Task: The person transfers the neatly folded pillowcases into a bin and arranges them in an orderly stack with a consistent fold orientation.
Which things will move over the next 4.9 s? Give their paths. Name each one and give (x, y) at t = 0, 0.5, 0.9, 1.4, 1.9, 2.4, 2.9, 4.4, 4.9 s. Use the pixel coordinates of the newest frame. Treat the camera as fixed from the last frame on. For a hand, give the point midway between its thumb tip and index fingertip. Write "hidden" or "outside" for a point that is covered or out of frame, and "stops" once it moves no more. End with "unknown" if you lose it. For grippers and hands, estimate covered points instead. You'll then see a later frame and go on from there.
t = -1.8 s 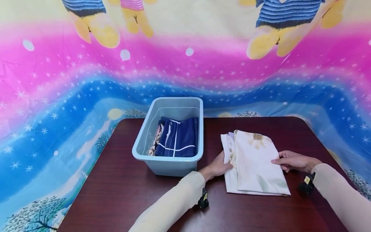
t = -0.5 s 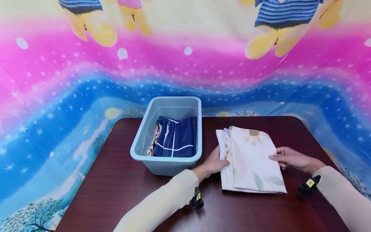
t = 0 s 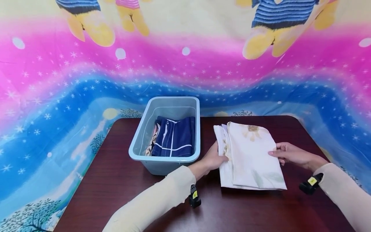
stack of folded white floral pillowcases: (249, 157) (252, 155) (254, 153) (255, 150) (241, 144) (225, 141) (214, 138) (193, 130) (188, 128)
left hand: (229, 149) (231, 147) (233, 144) (232, 139) (219, 132) (204, 128) (192, 127) (173, 120) (169, 119)
right hand: (277, 157) (281, 154) (284, 151) (284, 147) (271, 143) (254, 139) (242, 136) (223, 128) (217, 126)

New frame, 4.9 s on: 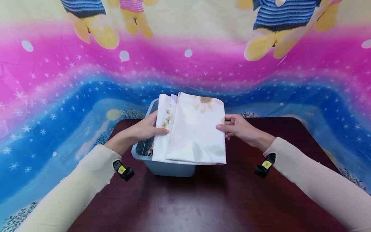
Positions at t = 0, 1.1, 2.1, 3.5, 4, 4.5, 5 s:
stack of folded white floral pillowcases: (190, 129) (179, 126) (171, 125) (170, 128) (170, 129) (171, 130) (171, 132)
left hand: (171, 119) (161, 116) (155, 114) (156, 119) (156, 120) (155, 123) (155, 124)
right hand: (219, 126) (206, 124) (196, 121) (191, 124) (191, 125) (192, 127) (194, 128)

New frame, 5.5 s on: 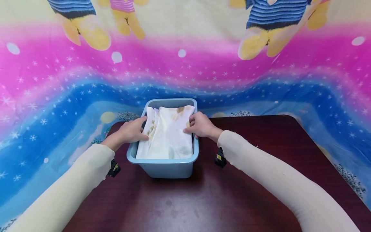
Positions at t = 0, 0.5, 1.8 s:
left hand: (150, 127) (150, 128) (151, 135)

